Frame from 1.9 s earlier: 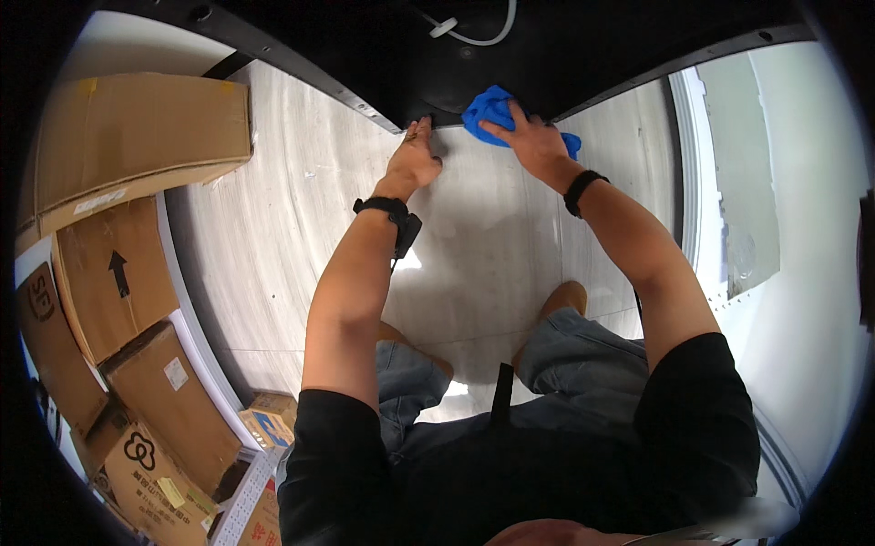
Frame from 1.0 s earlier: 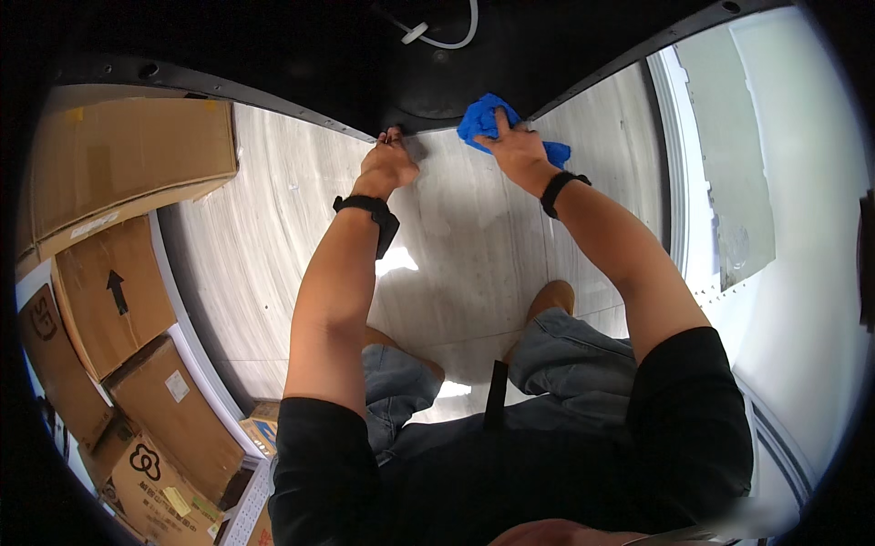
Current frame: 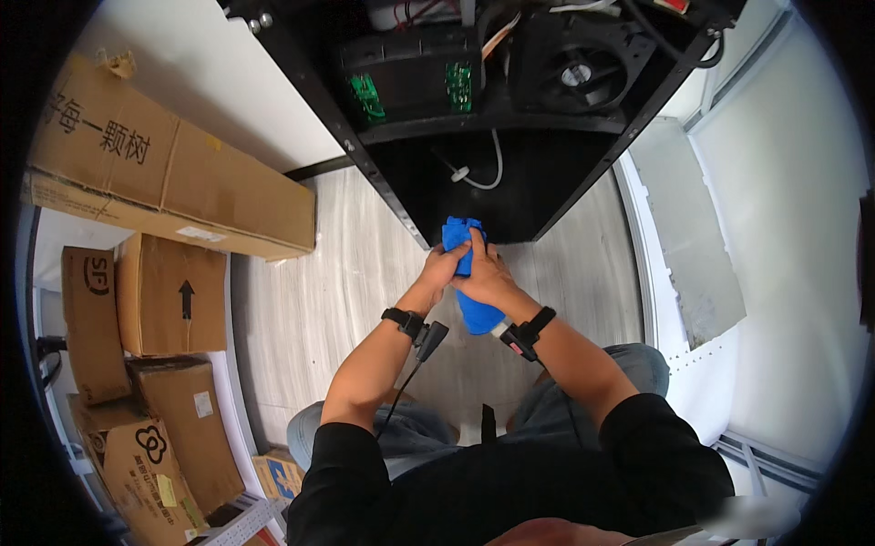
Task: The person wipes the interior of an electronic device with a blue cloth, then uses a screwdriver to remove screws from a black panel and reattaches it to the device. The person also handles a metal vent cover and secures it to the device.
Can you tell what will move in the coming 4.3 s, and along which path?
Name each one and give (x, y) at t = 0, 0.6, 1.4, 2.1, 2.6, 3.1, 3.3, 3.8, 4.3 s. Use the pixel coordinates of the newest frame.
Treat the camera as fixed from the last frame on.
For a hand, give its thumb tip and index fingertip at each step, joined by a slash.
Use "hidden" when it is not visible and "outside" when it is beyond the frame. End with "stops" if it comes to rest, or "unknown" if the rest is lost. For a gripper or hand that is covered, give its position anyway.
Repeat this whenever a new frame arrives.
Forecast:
folded blue cloth: (469, 268) (608, 422) hidden hidden hidden hidden hidden hidden hidden
left hand: (468, 243)/(466, 245) (578, 359)/(571, 321) unknown
right hand: (457, 284)/(477, 228) (578, 392)/(609, 290) unknown

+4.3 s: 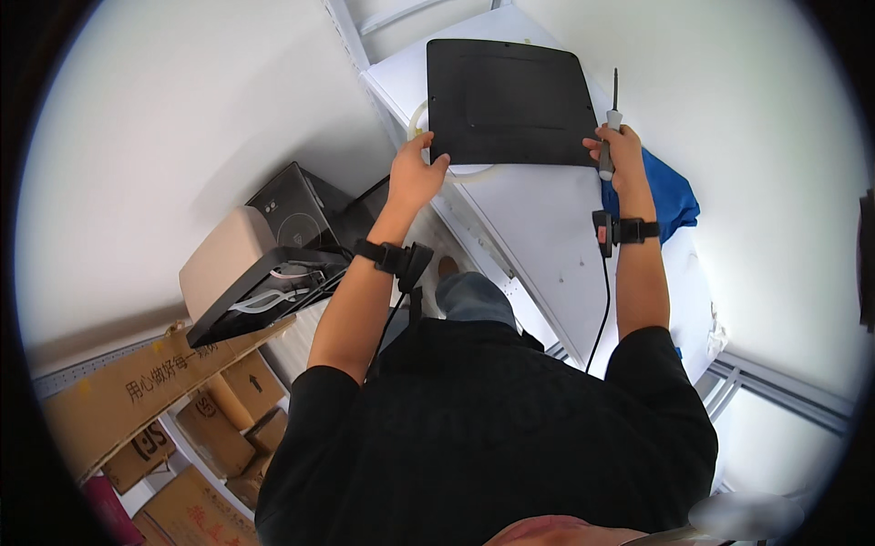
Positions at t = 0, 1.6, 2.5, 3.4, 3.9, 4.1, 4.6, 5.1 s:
gray-handled screwdriver: (612, 126) (426, 246) (353, 274) (345, 257) (342, 257) (342, 257) (347, 255) (320, 250)
black plastic panel: (511, 105) (292, 269) (296, 296) (274, 309) (283, 303) (281, 300) (283, 297) (274, 301)
left hand: (444, 157)/(429, 136) (231, 348)/(225, 342) (255, 331)/(252, 329) (225, 347)/(195, 342) (235, 332)/(204, 313) stops
right hand: (598, 129)/(600, 128) (410, 222)/(414, 217) (339, 261)/(344, 253) (327, 255)/(334, 245) (324, 257)/(330, 248) (322, 257)/(332, 246) (326, 256)/(341, 242) (303, 258)/(313, 224)

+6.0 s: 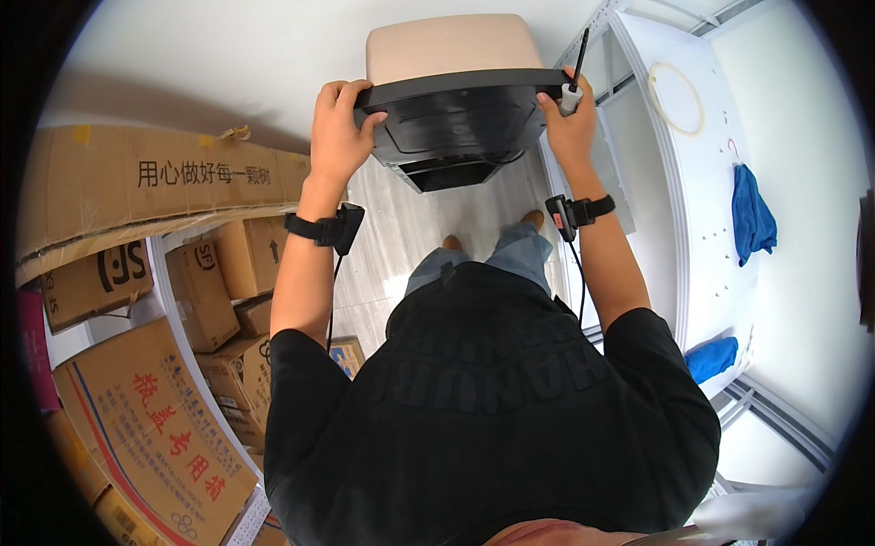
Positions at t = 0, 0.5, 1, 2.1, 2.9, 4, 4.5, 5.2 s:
gray-handled screwdriver: (570, 96) (566, 93) (564, 99) (564, 101) (564, 96) (580, 109) (659, 219) (721, 315)
black plastic panel: (458, 123) (456, 121) (440, 128) (451, 124) (449, 119) stops
left hand: (380, 113)/(368, 84) (417, 144)/(419, 126) (474, 167)/(467, 151) (456, 138)/(452, 150) (369, 118)/(347, 96) (375, 118)/(336, 75) (558, 139)/(559, 133) (715, 252)/(723, 244)
right hand: (546, 95)/(570, 71) (539, 93)/(566, 66) (536, 100)/(564, 76) (536, 103)/(566, 75) (537, 98)/(567, 72) (558, 110)/(585, 86) (655, 228)/(663, 213) (712, 330)/(722, 315)

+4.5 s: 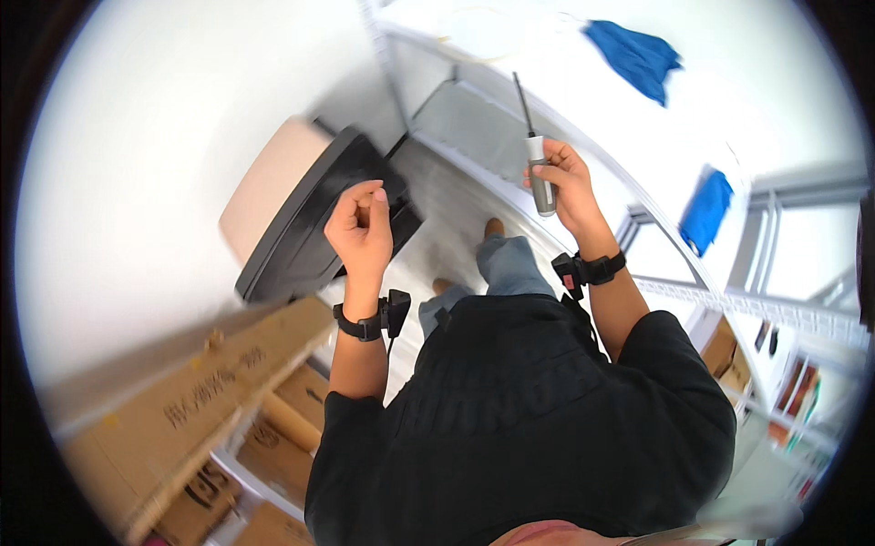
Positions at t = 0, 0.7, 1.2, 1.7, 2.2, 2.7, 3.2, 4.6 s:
gray-handled screwdriver: (537, 154) (681, 170) (676, 160) (635, 158) (565, 213) (427, 280) (380, 264) (349, 263)
black plastic panel: (312, 232) (312, 232) (312, 232) (312, 232) (312, 232) (312, 232) (312, 232) (329, 210)
small screw: hidden (636, 113) (638, 104) (573, 104) (477, 175) (348, 247) (299, 220) (292, 227)
left hand: (379, 192)/(377, 185) (630, 120)/(631, 107) (638, 105)/(636, 104) (566, 102)/(572, 104) (471, 174)/(478, 173) (341, 246)/(351, 244) (313, 235)/(320, 228) (296, 218)/(286, 199)
right hand: (538, 166)/(538, 145) (683, 190)/(682, 167) (682, 184)/(677, 159) (655, 182)/(639, 155) (593, 237)/(575, 207) (454, 302)/(443, 272) (404, 281)/(392, 261) (374, 296)/(366, 260)

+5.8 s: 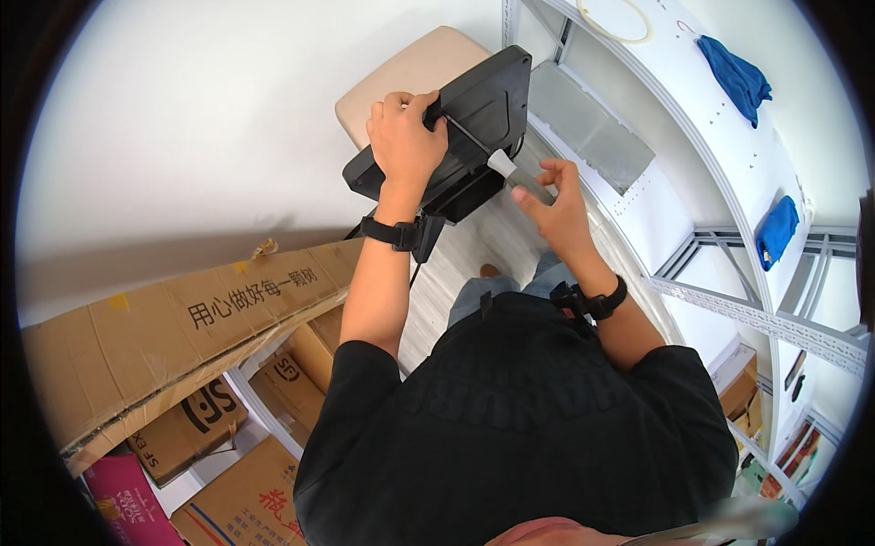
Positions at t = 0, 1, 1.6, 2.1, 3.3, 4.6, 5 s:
gray-handled screwdriver: (503, 165) (498, 159) (496, 162) (497, 163) (736, 193) (721, 154) (650, 144)
black plastic panel: (459, 130) (456, 129) (455, 127) (457, 129) (439, 141) stops
small screw: (756, 156) (756, 156) (756, 156) (756, 156) (756, 156) (695, 86) (591, 86)
left hand: (438, 121)/(435, 96) (436, 118)/(432, 96) (435, 119)/(432, 95) (434, 118)/(432, 95) (711, 132)/(714, 123) (681, 84)/(684, 88) (575, 85)/(583, 89)
right hand: (525, 187)/(543, 163) (528, 180)/(531, 166) (524, 174)/(526, 167) (515, 182)/(522, 164) (742, 215)/(742, 207) (734, 172)/(731, 163) (672, 164)/(669, 151)

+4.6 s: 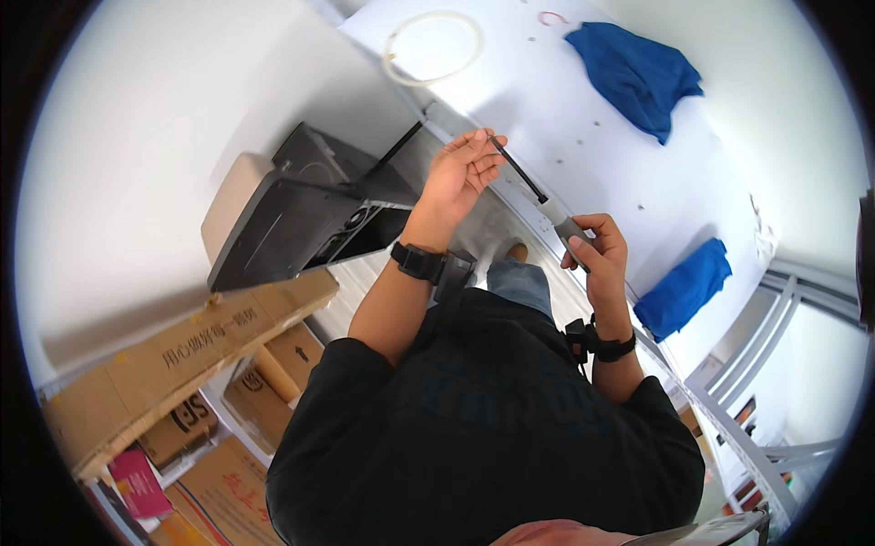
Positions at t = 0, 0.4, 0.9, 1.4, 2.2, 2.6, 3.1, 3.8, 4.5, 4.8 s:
gray-handled screwdriver: (554, 213) (414, 234) (359, 258) (344, 229) (331, 218) (325, 215) (330, 214) (314, 221) (328, 218) (349, 226)
small screw: (489, 134) (337, 191) (298, 214) (284, 188) (278, 184) (275, 186) (279, 185) (266, 197) (277, 192) hidden
left hand: (479, 131)/(490, 134) (337, 185)/(347, 185) (301, 207)/(311, 205) (280, 194)/(265, 175) (295, 179)/(294, 161) (296, 177)/(294, 158) (296, 178)/(294, 159) (296, 177)/(294, 159) stops
right hand: (573, 237)/(575, 222) (436, 256)/(440, 237) (372, 286)/(375, 266) (356, 255)/(365, 237) (353, 251)/(354, 220) (347, 243)/(365, 218) (350, 242)/(373, 218) (340, 248)/(363, 222) (346, 243)/(360, 226) (370, 252)/(382, 240)

